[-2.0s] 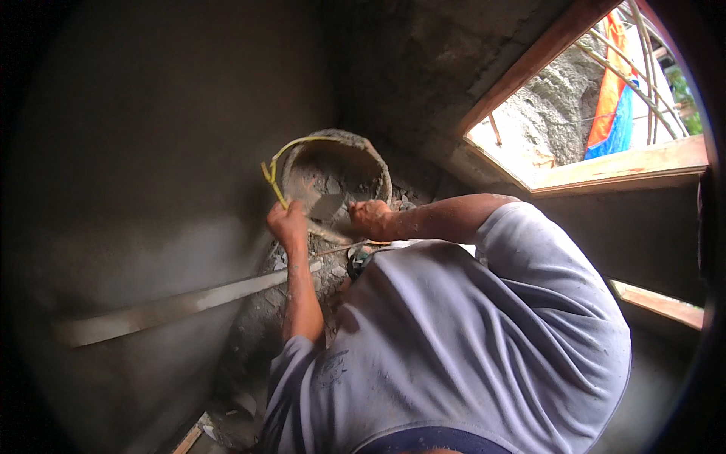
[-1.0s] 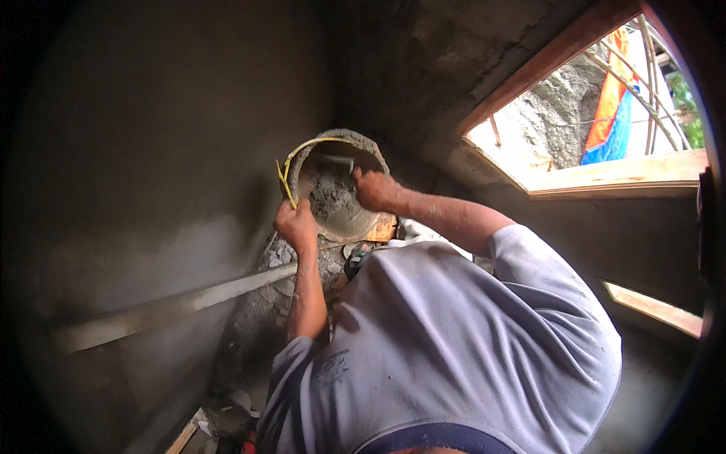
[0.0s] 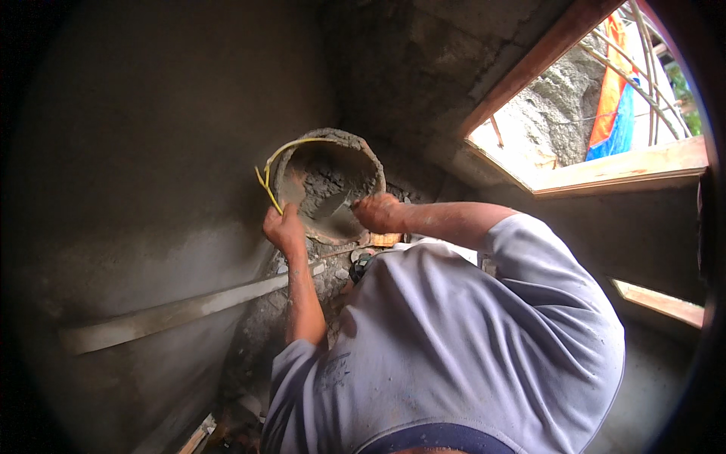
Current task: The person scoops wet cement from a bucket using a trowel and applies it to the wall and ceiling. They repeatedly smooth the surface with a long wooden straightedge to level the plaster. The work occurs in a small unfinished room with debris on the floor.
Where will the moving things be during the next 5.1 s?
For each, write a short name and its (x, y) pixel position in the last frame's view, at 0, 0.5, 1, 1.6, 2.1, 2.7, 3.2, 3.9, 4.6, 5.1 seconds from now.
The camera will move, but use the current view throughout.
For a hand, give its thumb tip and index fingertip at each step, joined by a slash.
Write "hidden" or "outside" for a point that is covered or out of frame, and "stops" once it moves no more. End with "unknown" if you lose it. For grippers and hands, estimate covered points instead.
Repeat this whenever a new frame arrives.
orange cement bucket with yellow handle: (329, 186) (333, 187) (346, 177) (320, 195) (311, 212) (324, 209) (346, 187) (350, 173) (303, 173) (312, 227)
trowel with wooden handle: (343, 203) (339, 226) (372, 199) (353, 191) (352, 234) (416, 113) (352, 206) (370, 203) (338, 182) (352, 255)
left hand: (291, 204)/(291, 201) (303, 206)/(300, 204) (314, 189)/(311, 188) (289, 220)/(290, 224) (290, 239)/(290, 238) (300, 224)/(300, 227) (320, 198)/(317, 204) (333, 191)/(328, 185) (276, 211)/(274, 214) (289, 252)/(291, 252)
right hand: (365, 215)/(356, 202) (354, 235)/(352, 232) (375, 212)/(376, 211) (378, 208)/(376, 205) (393, 227)/(385, 220) (443, 140)/(442, 125) (367, 223)/(356, 207) (373, 220)/(378, 212) (362, 205)/(365, 200) (396, 251)/(389, 243)

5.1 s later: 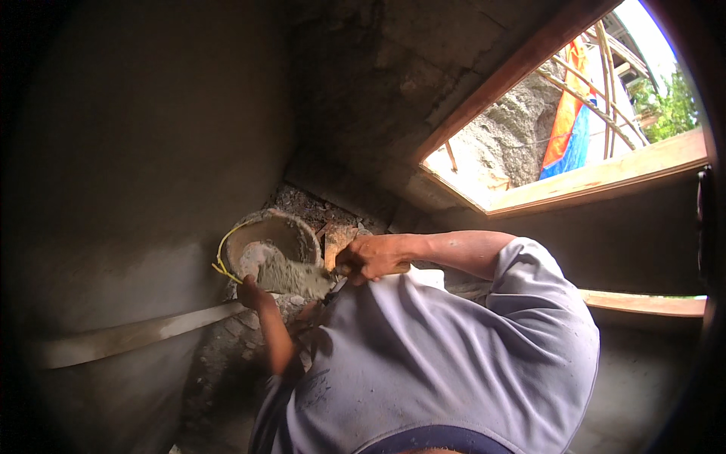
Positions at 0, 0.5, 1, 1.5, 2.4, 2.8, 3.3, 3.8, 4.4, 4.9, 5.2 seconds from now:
orange cement bucket with yellow handle: (271, 250) (277, 247) (306, 198) (302, 195) (309, 186) (304, 176) (305, 172) (296, 188) (332, 188) (275, 216) (282, 265)
trowel with wooden handle: (315, 279) (437, 117) (350, 178) (335, 186) (295, 166) (313, 160) (312, 212) (327, 182) (316, 210) (324, 234) (384, 214)
left hand: (248, 275)/(250, 275) (249, 268)/(249, 268) (264, 207)/(262, 218) (263, 206)/(262, 213) (264, 203)/(262, 198) (255, 196)/(255, 195) (254, 197)/(254, 197) (255, 205)/(254, 201) (304, 209)/(293, 191) (252, 242)/(252, 243) (257, 283)/(257, 284)
right hand: (359, 274)/(351, 267) (452, 141)/(449, 138) (371, 209)/(371, 192) (339, 211)/(342, 194) (312, 205)/(312, 191) (324, 200)/(323, 181) (325, 234)/(322, 232) (335, 206)/(337, 193) (320, 231)/(314, 229) (353, 255)/(349, 243) (379, 227)/(367, 231)

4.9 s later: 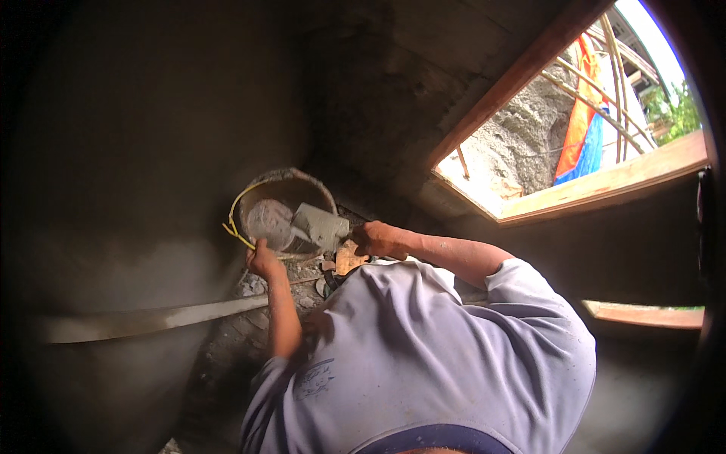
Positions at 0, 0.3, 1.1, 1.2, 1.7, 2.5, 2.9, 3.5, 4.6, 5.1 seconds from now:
orange cement bucket with yellow handle: (286, 213) (293, 267) (300, 214) (302, 210) (308, 210) (285, 270) (290, 267) (302, 239) (285, 275) (304, 359)
trowel with wooden handle: (332, 230) (391, 212) (345, 206) (345, 187) (319, 250) (403, 223) (477, 50) (337, 208) (316, 253) (390, 157)
left hand: (262, 237)/(262, 239) (266, 278)/(265, 280) (257, 217)/(264, 232) (258, 210)/(266, 228) (259, 215)/(271, 227) (247, 279)/(265, 279) (259, 278)/(265, 283) (267, 265)/(279, 268) (262, 307)/(275, 304) (296, 373)/(281, 387)
right hand: (359, 252)/(356, 240) (386, 224)/(374, 229) (372, 222)/(371, 211) (369, 209)/(368, 199) (318, 243)/(314, 250) (384, 238)/(377, 240) (470, 78)/(460, 67) (378, 212)/(366, 208) (355, 263)/(345, 261) (390, 170)/(384, 169)

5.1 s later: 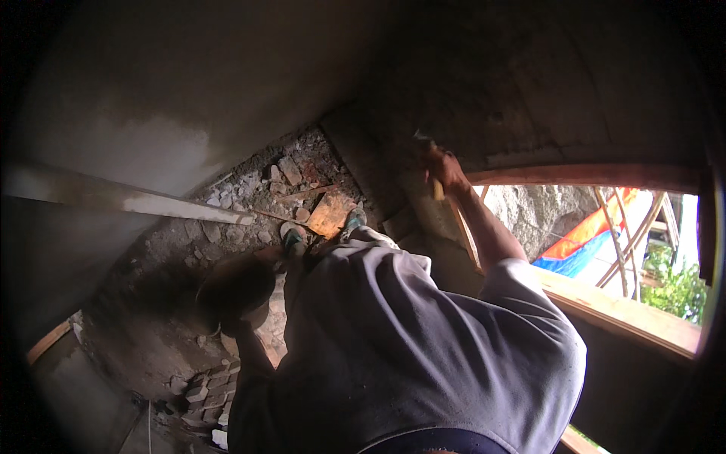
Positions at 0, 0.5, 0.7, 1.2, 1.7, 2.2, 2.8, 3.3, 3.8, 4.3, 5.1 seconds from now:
orange cement bucket with yellow handle: (236, 291) (252, 316) (247, 305) (183, 281) (156, 263) stops
trowel with wooden handle: (429, 159) (333, 211) (334, 200) (310, 199) (326, 210) (347, 215) (444, 250) (470, 228) (466, 221) (469, 224) (500, 258)
left hand: (227, 307)/(207, 315) (240, 332)/(227, 346) (233, 319)/(221, 333) (193, 294)/(178, 302) (215, 330)/(207, 335) (239, 316)/(232, 317) (298, 274)/(284, 269) (258, 305)/(257, 316) (263, 316)/(261, 327) (266, 308)/(261, 317) (279, 275)/(270, 273)
right hand: (422, 170)/(415, 165) (365, 227)/(360, 221) (360, 209)/(358, 205) (339, 210)/(343, 208) (344, 212)/(345, 221) (337, 216)/(340, 218) (431, 268)/(436, 263) (468, 245)/(470, 239) (467, 237)/(471, 231) (469, 236)/(472, 231) (499, 253)/(499, 250)

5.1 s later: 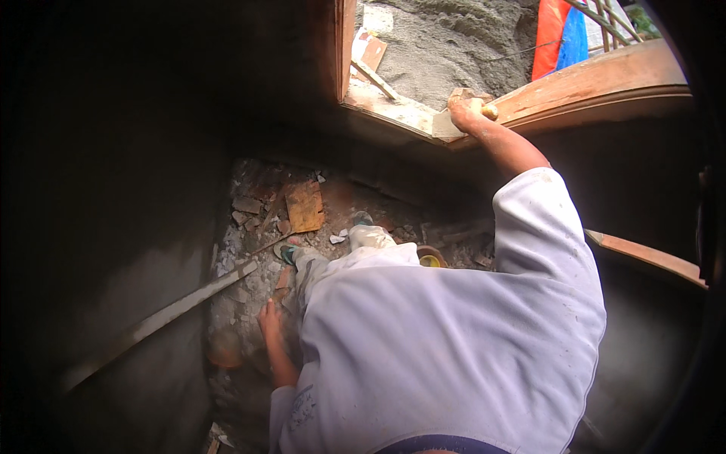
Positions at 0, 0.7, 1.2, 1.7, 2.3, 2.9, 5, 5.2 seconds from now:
long wooden straightedge: (168, 314) (168, 314) (125, 347) (128, 312) (354, 191) (342, 193) (410, 225) (413, 224)
left hand: (270, 301)/(270, 302) (217, 329)/(229, 327) (118, 340)/(124, 350) (142, 294)/(131, 300) (302, 242)/(279, 214) (256, 234)/(273, 232) (273, 198)/(279, 198) (278, 194)/(284, 194)
right hand: (459, 116)/(459, 112) (389, 168)/(391, 153) (347, 213)/(347, 209) (231, 265)/(239, 231) (332, 223)/(344, 205) (329, 247)/(326, 227) (470, 111)/(469, 108) (471, 107)/(467, 102)

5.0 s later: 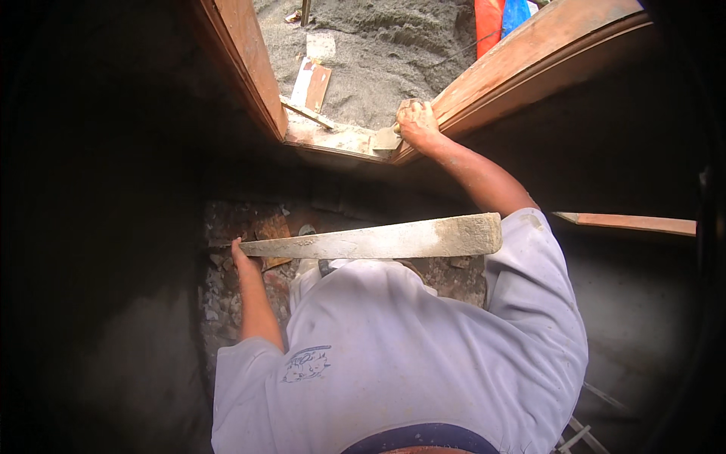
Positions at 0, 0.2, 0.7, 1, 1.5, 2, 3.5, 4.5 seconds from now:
long wooden straightedge: (369, 242) (371, 240) (385, 215) (397, 168) (389, 131) (407, 128) (404, 88) (402, 92)
left hand: (237, 236)/(244, 235) (241, 232)/(248, 230) (266, 208)/(268, 210) (292, 163)/(295, 166) (301, 139)/(320, 147) (307, 137)/(319, 129) (279, 94)/(296, 89) (253, 112)/(266, 101)
right hand: (405, 123)/(405, 120) (404, 120)/(401, 115) (553, 241)/(535, 168) (551, 169)/(563, 150) (586, 118)/(593, 108) (588, 122)/(593, 114) (655, 147)/(662, 146) (641, 124)/(648, 122)

